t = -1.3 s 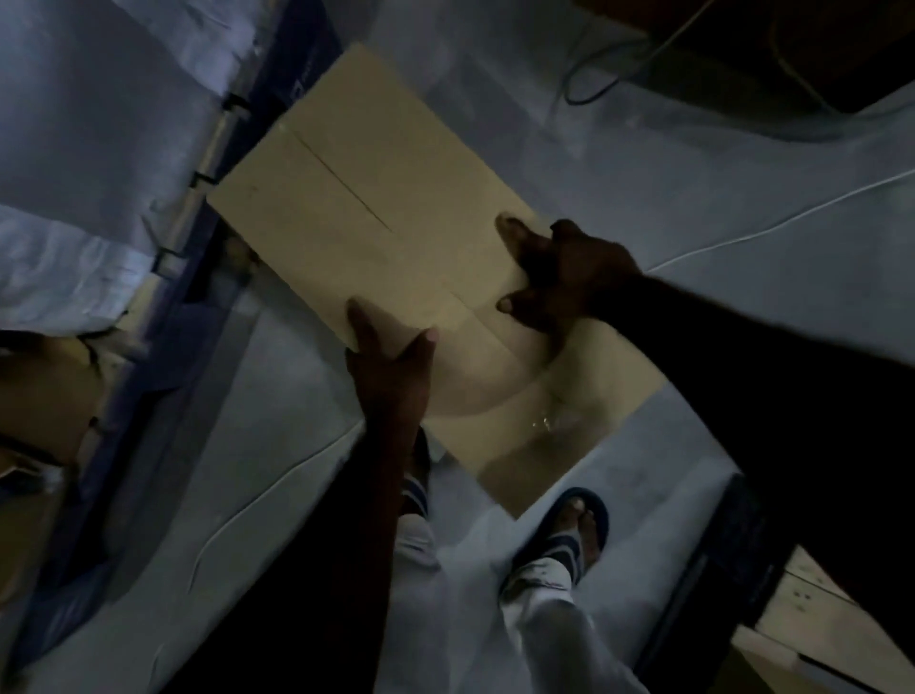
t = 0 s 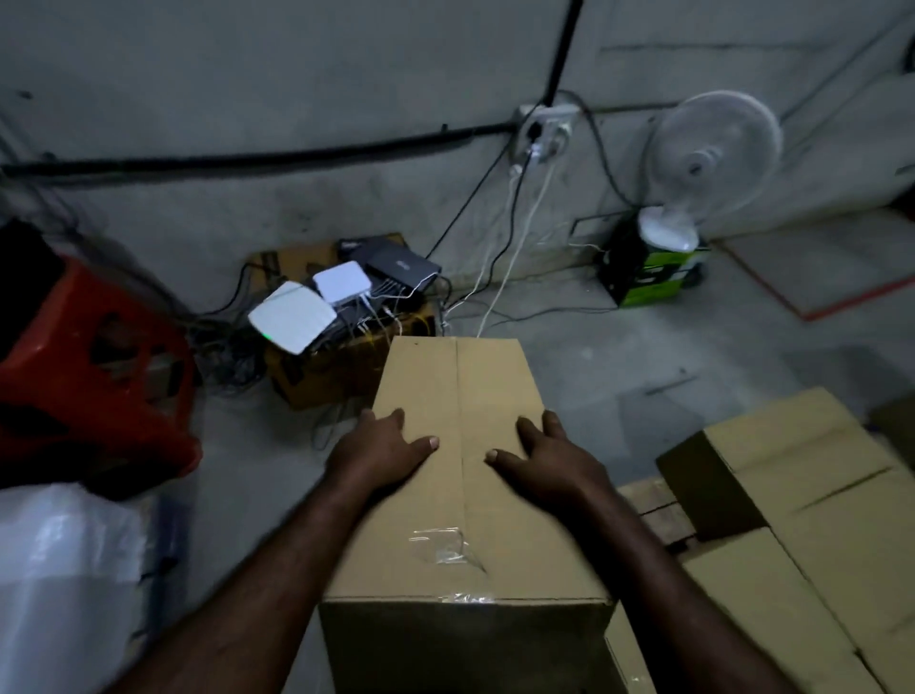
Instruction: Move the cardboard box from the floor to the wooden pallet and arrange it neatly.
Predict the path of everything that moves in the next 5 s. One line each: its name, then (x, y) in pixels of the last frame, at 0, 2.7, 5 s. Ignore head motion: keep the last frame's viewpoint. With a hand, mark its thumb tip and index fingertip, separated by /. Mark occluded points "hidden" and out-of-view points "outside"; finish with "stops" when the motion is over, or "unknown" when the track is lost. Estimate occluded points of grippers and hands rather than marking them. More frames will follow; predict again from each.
taped brown cardboard box: (460, 479) (630, 514) (631, 495)
left hand: (437, 437)/(401, 418) (636, 481)/(639, 461) (627, 579)/(660, 580)
right hand: (488, 449)/(520, 413) (679, 541)/(690, 561) (608, 617)/(578, 609)

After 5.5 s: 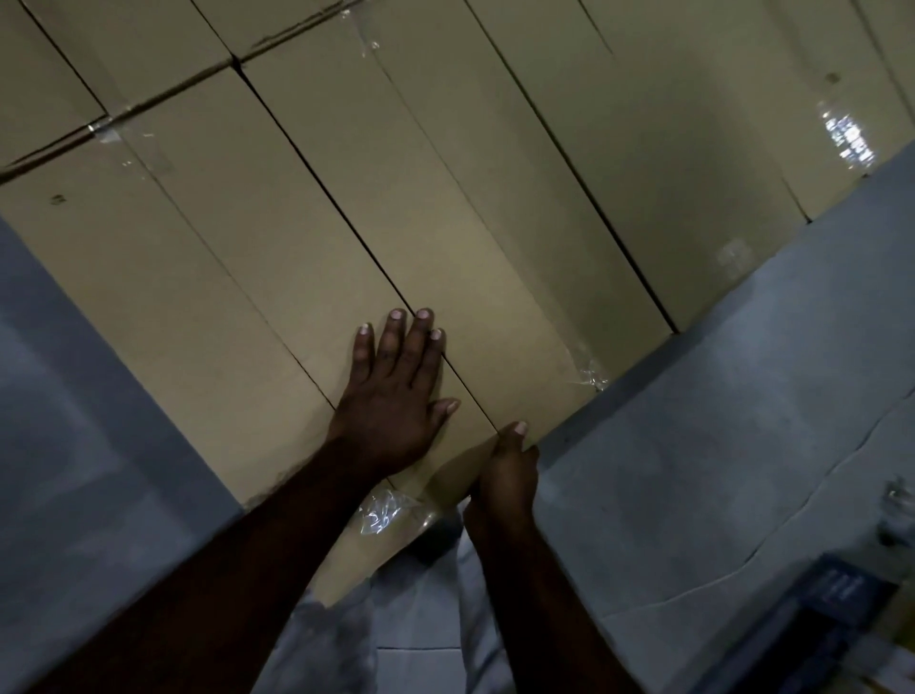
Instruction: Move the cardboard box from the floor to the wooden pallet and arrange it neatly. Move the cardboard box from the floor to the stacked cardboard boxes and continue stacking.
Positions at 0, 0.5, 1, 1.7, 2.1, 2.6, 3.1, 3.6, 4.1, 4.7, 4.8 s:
taped brown cardboard box: (254, 329) (254, 329) (285, 352) (278, 353) (288, 350) (320, 428) (320, 428) (320, 428) (320, 428) hidden hidden
left hand: (450, 396)/(430, 328) (447, 380)/(419, 313) (185, 242)/(120, 200) (20, 190)/(29, 196) (30, 190)/(17, 197) unknown
right hand: (514, 421)/(506, 433) (516, 409)/(571, 415) (399, 369)/(429, 319) (280, 245)/(321, 186) (270, 219)/(313, 170) unknown

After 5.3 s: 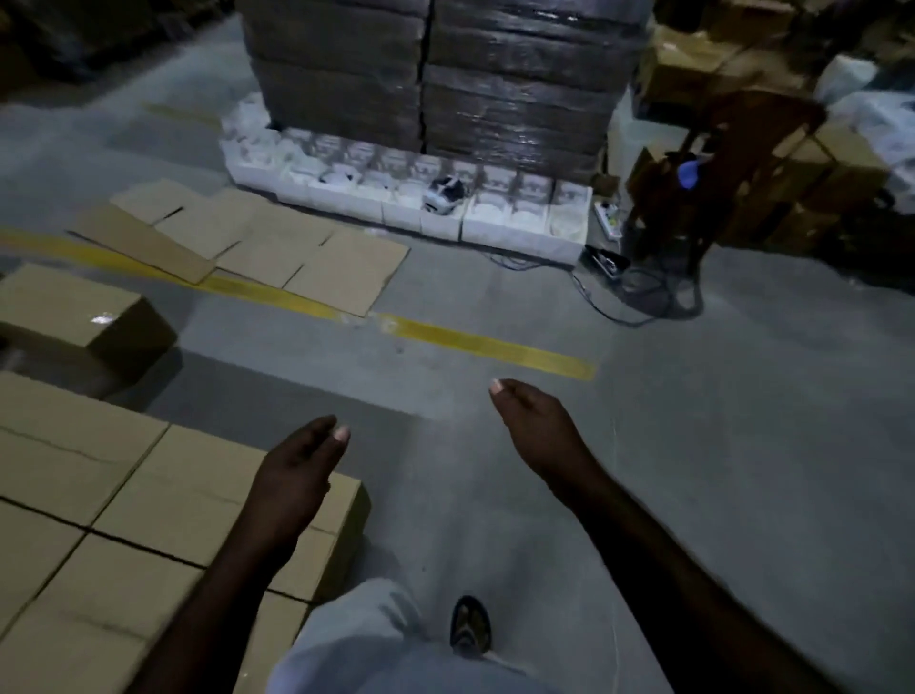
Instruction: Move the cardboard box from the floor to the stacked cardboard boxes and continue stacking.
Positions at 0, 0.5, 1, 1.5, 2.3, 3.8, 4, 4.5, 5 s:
taped brown cardboard box: (79, 321) (79, 321) (79, 321) (79, 321) (79, 321) outside outside outside outside
left hand: (343, 433)/(335, 415) (287, 241)/(279, 247) (169, 176)/(160, 201) (55, 139)/(59, 144) outside outside outside outside outside
right hand: (491, 384)/(482, 397) (377, 207)/(386, 234) (229, 144)/(258, 171) (97, 104)/(126, 121) outside/(13, 217) outside outside outside outside

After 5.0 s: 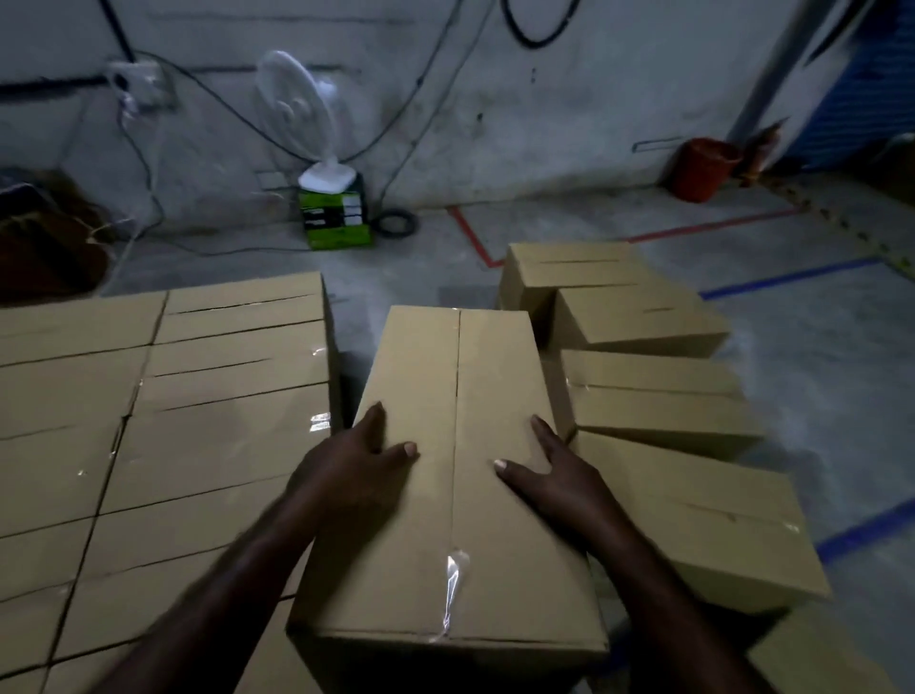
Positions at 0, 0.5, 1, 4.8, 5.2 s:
taped brown cardboard box: (455, 469) (431, 358) (363, 265) hidden hidden
left hand: (415, 442)/(385, 400) (393, 324)/(348, 308) (320, 231)/(287, 221) unknown
right hand: (498, 460)/(535, 409) (467, 310)/(479, 280) (384, 220)/(395, 202) unknown

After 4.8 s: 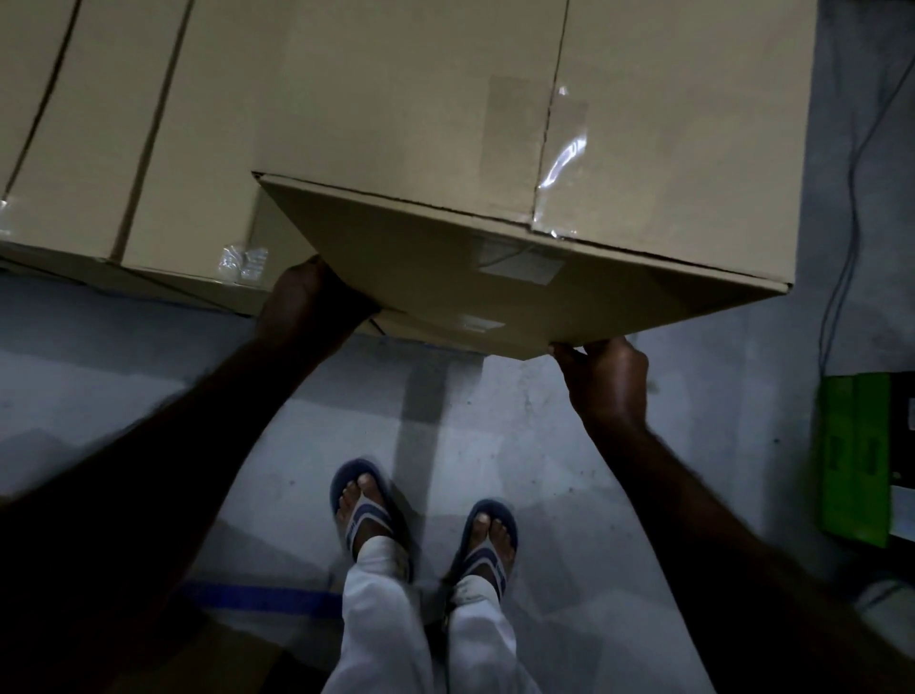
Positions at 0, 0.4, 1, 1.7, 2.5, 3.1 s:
taped brown cardboard box: hidden hidden (530, 74) outside outside outside

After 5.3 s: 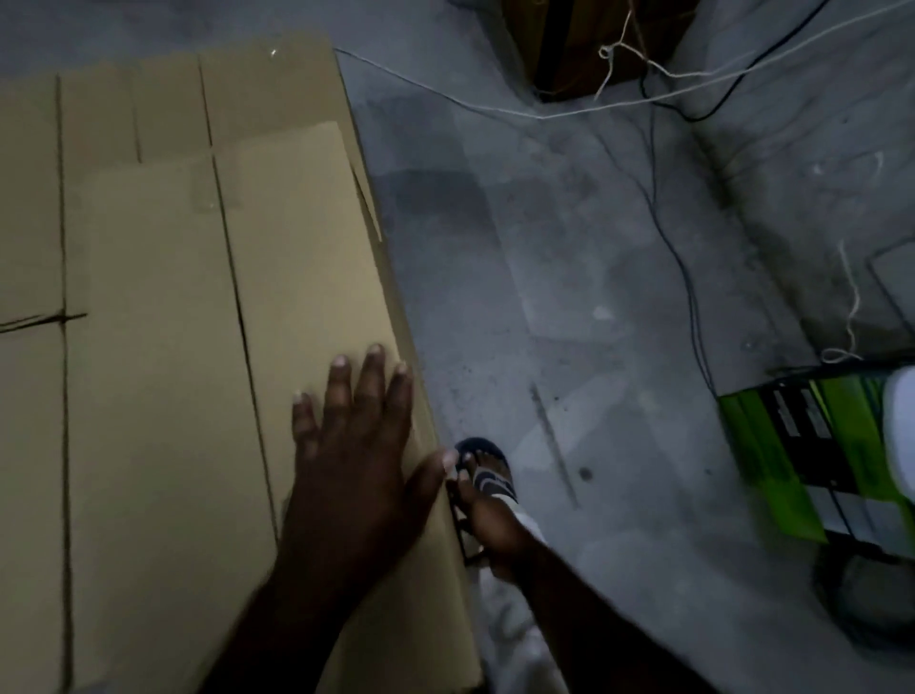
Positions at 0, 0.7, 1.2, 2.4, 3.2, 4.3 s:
taped brown cardboard box: (257, 422) (249, 374) (261, 372) (314, 377) (314, 377) hidden
left hand: (445, 443)/(393, 366) (445, 691)/(431, 581) (452, 685)/(438, 568) unknown
right hand: (457, 476)/(446, 489) (479, 522)/(447, 543) (484, 531)/(461, 543) unknown

